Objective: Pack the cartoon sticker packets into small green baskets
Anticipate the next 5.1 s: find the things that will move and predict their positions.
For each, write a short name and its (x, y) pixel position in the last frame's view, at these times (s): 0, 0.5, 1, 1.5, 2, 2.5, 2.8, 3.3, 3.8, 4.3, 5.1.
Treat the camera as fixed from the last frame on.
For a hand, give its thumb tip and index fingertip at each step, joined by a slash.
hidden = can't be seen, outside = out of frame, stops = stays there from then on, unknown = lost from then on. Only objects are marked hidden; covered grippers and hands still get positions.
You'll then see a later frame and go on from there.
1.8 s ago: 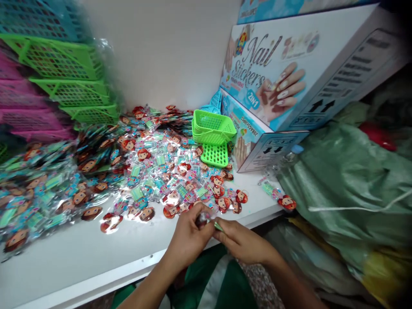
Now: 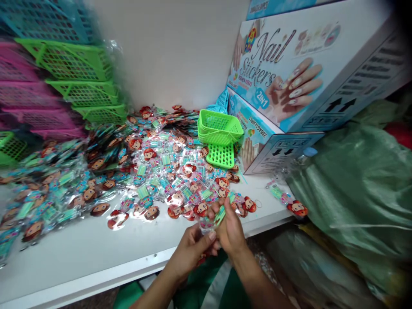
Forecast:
clear packet with red-haired cartoon girl: (206, 233) (189, 221) (184, 230) (169, 236) (165, 245) (177, 241) (186, 239) (194, 227) (197, 226) (197, 246) (199, 251)
bunch of small green sticks: (221, 212) (219, 211) (205, 225) (204, 228) (204, 232) (194, 236) (186, 239) (193, 227) (198, 226) (202, 233) (204, 238)
left hand: (215, 231)/(216, 234) (195, 220)/(202, 221) (196, 232)/(198, 237) (188, 237)/(197, 227) (192, 238)/(199, 232) (204, 242)/(209, 244) (204, 238)/(211, 234) (203, 243)/(204, 217) (206, 236)/(208, 220) (208, 235)/(213, 238) (200, 221)/(217, 231)
right hand: (229, 198)/(220, 207) (217, 220)/(216, 223) (207, 236)/(211, 235) (226, 229)/(209, 222) (227, 230)/(201, 213) (184, 241)/(179, 212) (189, 243)/(175, 215) (209, 221)/(202, 222) (214, 223)/(209, 223) (214, 227)/(205, 224) (216, 223)/(213, 218)

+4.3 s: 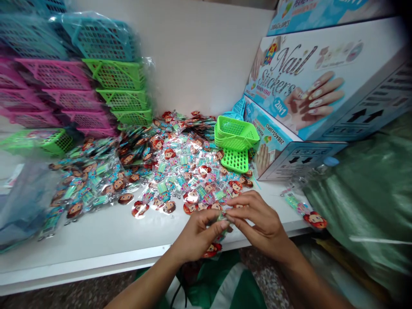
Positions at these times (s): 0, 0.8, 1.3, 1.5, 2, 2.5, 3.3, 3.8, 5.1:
clear packet with red-haired cartoon girl: (218, 232) (218, 237) (224, 220) (224, 220) (225, 230) (224, 233) (216, 240) (216, 229) (209, 244)
bunch of small green sticks: (222, 221) (223, 227) (223, 221) (224, 218) (228, 228) (227, 232) (218, 240) (218, 224) (216, 233)
left hand: (228, 223)/(231, 228) (220, 212)/(235, 223) (230, 233)/(229, 206) (230, 228)/(233, 216) (226, 220)/(230, 233) (228, 219)/(234, 230) (227, 224)/(225, 238) (228, 231)/(229, 230) (229, 243)/(231, 234)
right hand: (233, 218)/(226, 214) (234, 215)/(232, 211) (244, 215)/(243, 219) (241, 217)/(240, 218) (237, 222)/(230, 218) (239, 226)/(236, 229) (239, 232)/(231, 232) (235, 225)/(233, 221) (229, 225)/(232, 227)

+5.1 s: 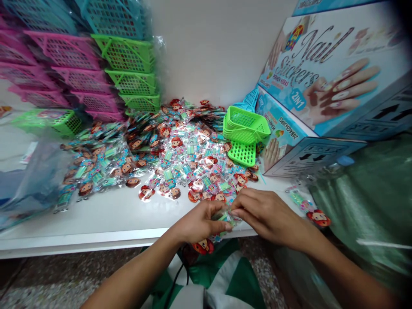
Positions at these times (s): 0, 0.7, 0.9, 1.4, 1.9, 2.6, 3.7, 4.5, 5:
clear packet with red-haired cartoon girl: (216, 228) (218, 229) (216, 230) (221, 226) (227, 220) (260, 204) (305, 205) stops
bunch of small green sticks: (224, 220) (225, 220) (224, 217) (222, 211) (225, 203) (259, 194) (294, 192) stops
left hand: (236, 229)/(238, 222) (238, 231)/(240, 222) (236, 225)/(236, 218) (237, 220)/(238, 216) (227, 189)/(231, 191) (241, 195)/(237, 181) (226, 210)/(229, 208) (224, 181)/(230, 178) (226, 175)/(229, 170)
right hand: (237, 213)/(239, 216) (240, 212)/(236, 214) (237, 216)/(225, 205) (235, 213)/(225, 204) (236, 205)/(233, 205) (274, 202)/(265, 202) (246, 184)/(246, 185) (240, 186)/(236, 179) (243, 172)/(236, 161)

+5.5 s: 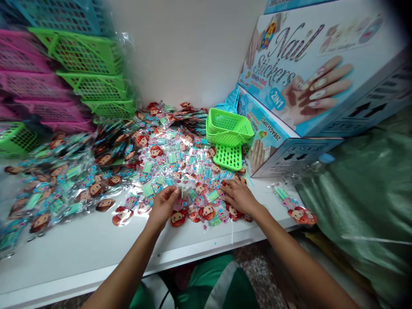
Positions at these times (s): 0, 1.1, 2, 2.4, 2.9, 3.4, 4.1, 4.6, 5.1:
clear packet with red-haired cartoon girl: (180, 206) (178, 208) (202, 228) (206, 226) (207, 224) (208, 223) (209, 222) (208, 225) (207, 228)
bunch of small green and blue sticks: hidden hidden hidden hidden hidden (245, 182) hidden hidden (264, 175)
left hand: (181, 190)/(180, 193) (183, 194)/(183, 196) (214, 213)/(213, 217) (217, 210)/(213, 213) (217, 210)/(214, 213) (218, 207)/(216, 212) (219, 208)/(218, 211) (218, 211)/(216, 214) (217, 212)/(212, 215)
right hand: (225, 196)/(221, 187) (232, 184)/(229, 182) (245, 181)/(241, 184) (231, 180)/(230, 172) (244, 188)/(242, 181) (244, 185)/(248, 178) (238, 171)/(243, 170) unknown

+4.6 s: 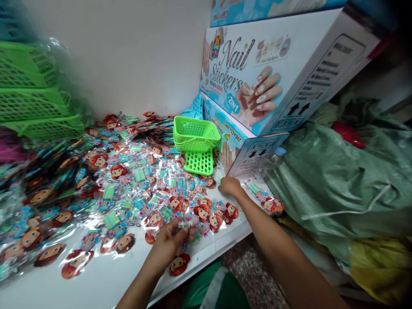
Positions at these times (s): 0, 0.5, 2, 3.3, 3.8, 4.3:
clear packet with red-haired cartoon girl: (183, 247) (180, 252) (178, 242) (155, 252) (156, 253) (165, 247)
bunch of small green and blue sticks: hidden (236, 176) hidden (189, 254) (190, 256) (192, 256)
left hand: (192, 227)/(192, 230) (190, 230)/(186, 233) (188, 229)/(183, 223) (172, 253)/(171, 258) (178, 259)/(175, 259) (185, 253)/(177, 256)

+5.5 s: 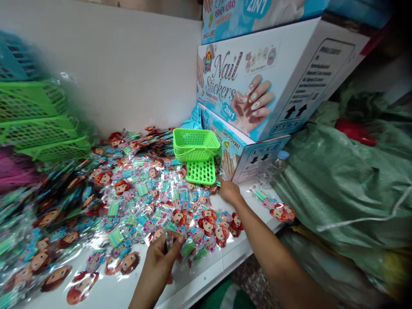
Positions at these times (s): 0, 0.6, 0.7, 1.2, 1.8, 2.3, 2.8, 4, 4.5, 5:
clear packet with red-haired cartoon girl: (169, 247) (168, 251) (167, 251) (172, 246) (187, 238) (181, 239) (179, 243) (180, 245) (173, 252) (166, 265)
bunch of small green and blue sticks: (218, 184) (220, 184) (218, 183) (214, 179) (209, 174) (211, 180) (222, 187) hidden hidden (222, 194)
left hand: (185, 234)/(181, 248) (185, 240)/(181, 250) (184, 240)/(181, 250) (188, 236)/(185, 247) (203, 230)/(199, 242) (198, 230)/(194, 241) (196, 234)/(193, 245) (195, 234)/(192, 246) (190, 243)/(188, 256) (185, 256)/(182, 258)
right hand: (220, 188)/(221, 178) (225, 190)/(223, 182) (223, 188)/(222, 179) (211, 179)/(214, 177) (210, 179)/(215, 174) (212, 185)/(214, 180) (223, 191)/(224, 189) (216, 180)/(218, 178) unknown

